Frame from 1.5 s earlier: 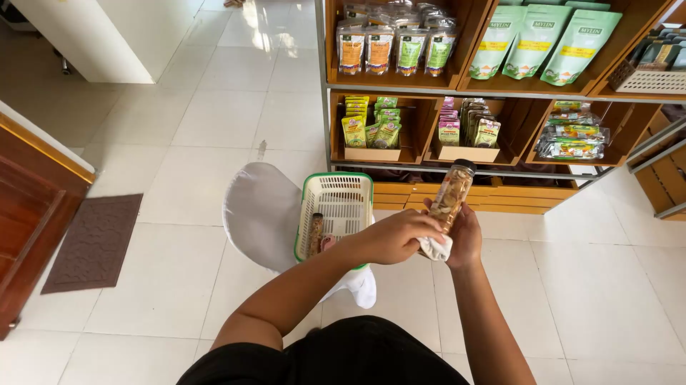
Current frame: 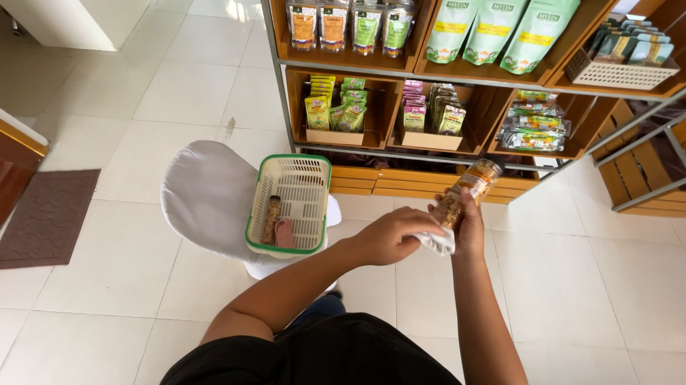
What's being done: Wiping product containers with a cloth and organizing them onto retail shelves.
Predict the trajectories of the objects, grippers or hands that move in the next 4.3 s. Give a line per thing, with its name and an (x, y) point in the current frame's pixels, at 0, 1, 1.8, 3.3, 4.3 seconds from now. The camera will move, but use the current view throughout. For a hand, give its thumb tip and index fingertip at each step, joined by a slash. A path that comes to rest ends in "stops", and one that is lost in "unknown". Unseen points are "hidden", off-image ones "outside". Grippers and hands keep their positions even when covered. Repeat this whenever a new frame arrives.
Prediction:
tall fried garlic jar with black lid: (464, 194) (429, 91) outside outside outside
white wiping cloth: (437, 241) (427, 20) outside outside outside
left hand: (416, 237)/(442, 232) (412, 31)/(428, 6) outside outside outside
right hand: (468, 187)/(463, 184) (433, 90)/(427, 86) outside outside outside

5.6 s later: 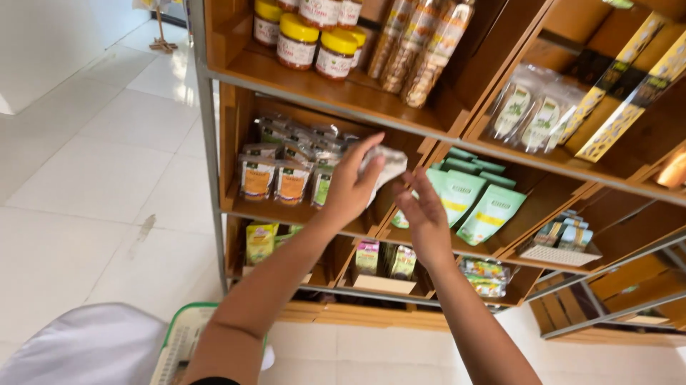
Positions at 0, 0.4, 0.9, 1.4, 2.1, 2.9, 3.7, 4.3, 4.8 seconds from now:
white wiping cloth: (386, 166) (356, 327) outside outside outside outside outside outside outside
left hand: (381, 158)/(384, 135) (358, 303)/(361, 288) outside outside outside outside/(153, 384) outside outside/(138, 364) outside
right hand: (407, 199)/(421, 171) (363, 310)/(362, 299) outside outside outside outside outside outside/(181, 384) outside

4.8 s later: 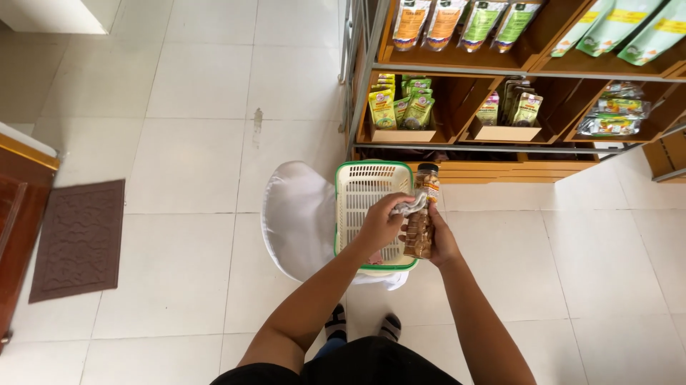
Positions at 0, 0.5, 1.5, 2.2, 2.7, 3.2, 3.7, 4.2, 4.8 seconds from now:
tall fried garlic jar with black lid: (421, 211) (475, 213) (584, 206) (576, 188) (585, 172) (569, 195) (562, 195) (552, 192) (577, 176)
white wiping cloth: (409, 204) (483, 183) (635, 163) (649, 195) (616, 236) (624, 166) (624, 133) (628, 187) (597, 217)
left hand: (398, 214)/(415, 197) (461, 189)/(492, 178) (608, 177)/(641, 153) (616, 200)/(661, 193) (590, 229)/(619, 236) (589, 177)/(638, 159) (588, 146)/(637, 122) (596, 189)/(635, 192) (567, 213)/(600, 219)
right hand: (436, 203)/(415, 212) (481, 224)/(476, 193) (626, 203)/(582, 190) (619, 189)/(594, 176) (626, 172)/(589, 166) (630, 180)/(578, 172) (603, 195)/(583, 179) (611, 184)/(560, 176) (621, 169)/(578, 166)

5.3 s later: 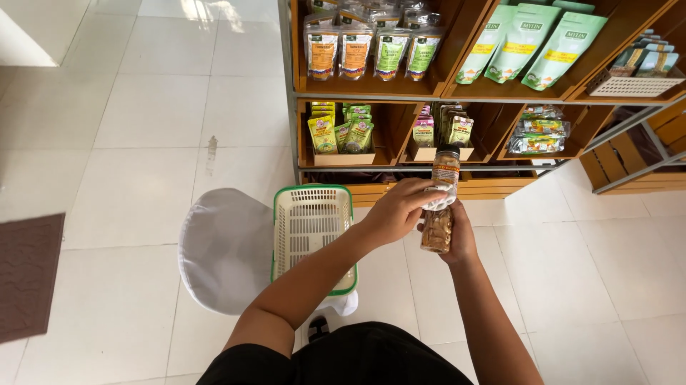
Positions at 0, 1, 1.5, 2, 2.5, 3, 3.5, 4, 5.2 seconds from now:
tall fried garlic jar with black lid: (441, 200) (504, 161) (577, 105) (555, 115) (504, 78) outside outside outside outside
white wiping cloth: (439, 197) (514, 115) (529, 134) (493, 128) (551, 3) outside outside outside outside
left hand: (416, 202)/(444, 193) (492, 129)/(518, 105) (527, 143)/(531, 120) (491, 127)/(483, 110) (528, 15)/outside outside outside outside outside
right hand: (459, 197)/(436, 197) (516, 152)/(487, 157) (576, 114)/(562, 102) (545, 133)/(541, 112) (497, 101)/(492, 73) outside outside outside outside

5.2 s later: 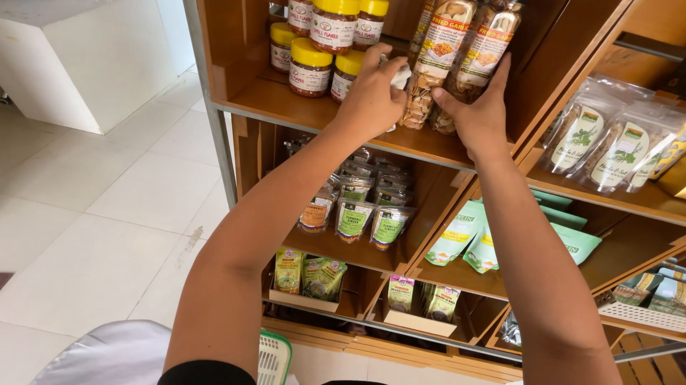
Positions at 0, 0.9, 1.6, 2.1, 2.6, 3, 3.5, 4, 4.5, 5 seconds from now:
tall fried garlic jar with black lid: (480, 61) (480, 54) (478, 57) (460, 101) stops
tall fried garlic jar with black lid: (437, 56) (438, 51) (437, 49) (415, 99) stops
white wiping cloth: (400, 78) (403, 89) (398, 78) (419, 250) outside outside outside outside outside (379, 159)
left hand: (392, 93)/(400, 59) (428, 99)/(400, 68) (424, 86)/(399, 54) (418, 260)/(422, 222) outside outside outside outside outside/(316, 374) (409, 112)/(395, 95)
right hand: (436, 94)/(505, 55) (441, 99)/(484, 64) (437, 104)/(501, 67) (428, 267)/(472, 223) outside/(434, 362) outside outside outside outside/(311, 381) (473, 124)/(496, 104)

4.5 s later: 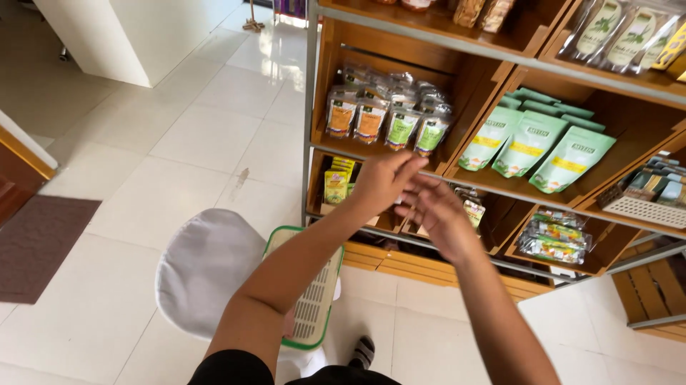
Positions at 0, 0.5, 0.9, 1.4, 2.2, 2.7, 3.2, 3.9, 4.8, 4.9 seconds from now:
tall fried garlic jar with black lid: (496, 13) (496, 13) outside outside outside outside outside outside outside outside
tall fried garlic jar with black lid: (468, 11) (468, 11) outside outside outside outside outside outside outside outside
white wiping cloth: (400, 198) (451, 41) (459, 25) (457, 26) (464, 24) (466, 25) (464, 27) (465, 26) outside outside
left hand: (420, 162)/(421, 164) outside outside outside outside outside outside outside outside outside
right hand: (422, 191)/(415, 176) (525, 8)/outside outside outside (501, 3)/outside (502, 2)/outside outside (505, 5)/outside (503, 7)/outside (502, 19)/outside

